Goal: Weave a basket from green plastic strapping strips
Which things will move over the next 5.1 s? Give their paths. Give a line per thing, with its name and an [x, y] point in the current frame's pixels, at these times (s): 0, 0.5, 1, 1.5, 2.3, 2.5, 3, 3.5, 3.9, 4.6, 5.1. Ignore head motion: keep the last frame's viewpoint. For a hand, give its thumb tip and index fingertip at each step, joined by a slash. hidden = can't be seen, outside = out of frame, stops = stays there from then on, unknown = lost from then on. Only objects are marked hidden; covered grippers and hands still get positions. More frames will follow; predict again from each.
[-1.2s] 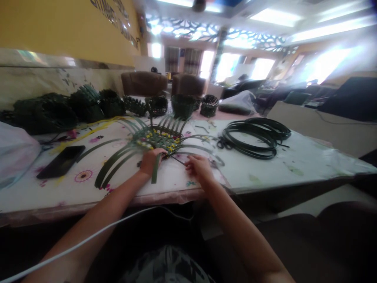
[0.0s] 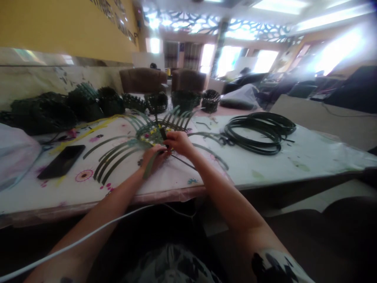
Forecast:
partly woven green strapping basket: [158, 136] [161, 135] [161, 137] [161, 135] [165, 138] [164, 138] [164, 137] [164, 137] [165, 138] [168, 136] [166, 134]
left hand: [169, 152]/[169, 152] [168, 150]/[169, 153] [167, 150]/[169, 152] [170, 151]/[170, 151] [168, 151]/[167, 151] [168, 151]/[168, 151] [168, 151]/[167, 151] [168, 151]/[167, 151] [168, 152]/[168, 150] [169, 154]/[170, 154] [159, 150]/[160, 154]
right hand: [165, 142]/[171, 145] [171, 157]/[171, 151] [176, 150]/[173, 152] [176, 149]/[173, 151] [199, 134]/[198, 137] [200, 135]/[198, 139] [196, 156]/[194, 155] [191, 156]/[191, 158] [184, 152]/[180, 150] [180, 156]/[179, 158] [171, 155]/[173, 158]

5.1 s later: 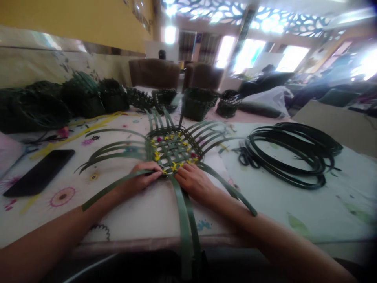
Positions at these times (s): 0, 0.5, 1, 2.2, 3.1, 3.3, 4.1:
left hand: [161, 172]/[162, 176] [154, 176]/[160, 168] [149, 186]/[159, 177] [163, 178]/[166, 178] [158, 185]/[158, 191] [158, 186]/[157, 190] [160, 191]/[164, 182]
right hand: [177, 180]/[178, 183] [180, 177]/[181, 183] [175, 179]/[177, 185] [179, 179]/[175, 182] [175, 186]/[175, 189] [174, 187]/[172, 189] [169, 188]/[169, 188]

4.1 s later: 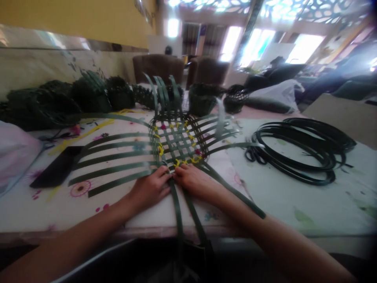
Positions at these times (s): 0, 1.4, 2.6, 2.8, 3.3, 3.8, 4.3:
left hand: [169, 185]/[173, 176] [165, 187]/[171, 183] [168, 176]/[163, 181] [169, 173]/[164, 180] [172, 181]/[171, 179] [172, 179]/[172, 177] [177, 174]/[179, 171]

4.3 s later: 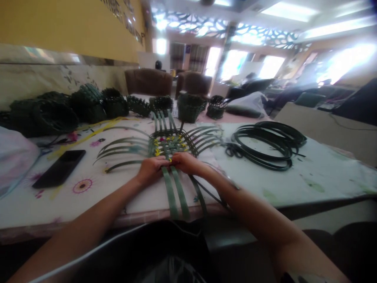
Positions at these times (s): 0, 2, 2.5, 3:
partly woven green strapping basket: [171, 145] [175, 152] [173, 151] [172, 150]
right hand: [175, 165]/[175, 168] [193, 178]/[187, 180] unknown

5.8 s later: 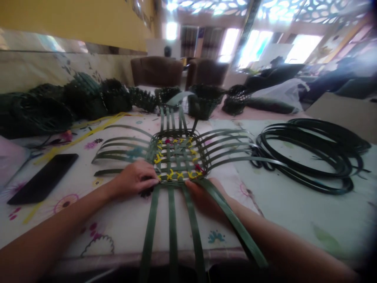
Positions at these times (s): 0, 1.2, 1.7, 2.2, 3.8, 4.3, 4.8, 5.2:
left hand: [158, 180]/[159, 183] [180, 185]/[184, 185] [184, 182]/[186, 185] [188, 181]/[184, 184] [186, 178]/[179, 180] [186, 178]/[182, 180] [187, 184]/[186, 182] [187, 182]/[189, 181]

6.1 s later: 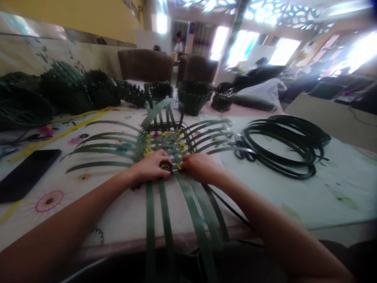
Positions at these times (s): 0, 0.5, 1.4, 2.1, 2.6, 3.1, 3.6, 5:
left hand: [169, 175]/[173, 169] [167, 176]/[171, 171] [165, 175]/[166, 174] [168, 170]/[167, 169] [174, 178]/[174, 175] [172, 179]/[175, 174] [174, 178]/[174, 178] [179, 179]/[181, 181]

